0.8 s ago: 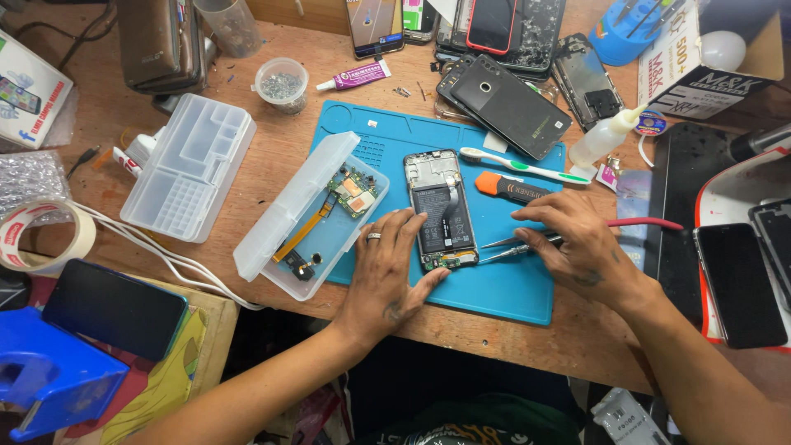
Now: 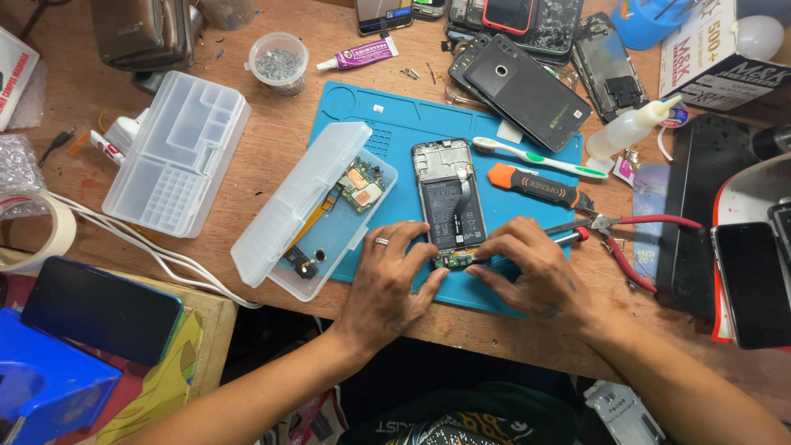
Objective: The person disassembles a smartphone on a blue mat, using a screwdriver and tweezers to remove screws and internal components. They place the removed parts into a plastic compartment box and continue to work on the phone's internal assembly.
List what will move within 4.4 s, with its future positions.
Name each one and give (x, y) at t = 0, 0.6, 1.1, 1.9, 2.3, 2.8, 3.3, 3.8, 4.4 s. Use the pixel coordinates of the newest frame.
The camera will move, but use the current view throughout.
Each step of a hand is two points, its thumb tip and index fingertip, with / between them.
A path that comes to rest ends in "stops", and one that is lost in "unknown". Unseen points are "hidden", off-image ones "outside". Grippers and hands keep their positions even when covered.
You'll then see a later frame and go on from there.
right hand: (472, 273)/(481, 253) (527, 220)/(533, 244) (522, 224)/(523, 246) (518, 215)/(508, 239) (479, 266)/(474, 255) (461, 262)/(454, 253) (472, 261)/(445, 258) (461, 254)/(453, 245) (458, 258)/(453, 243)

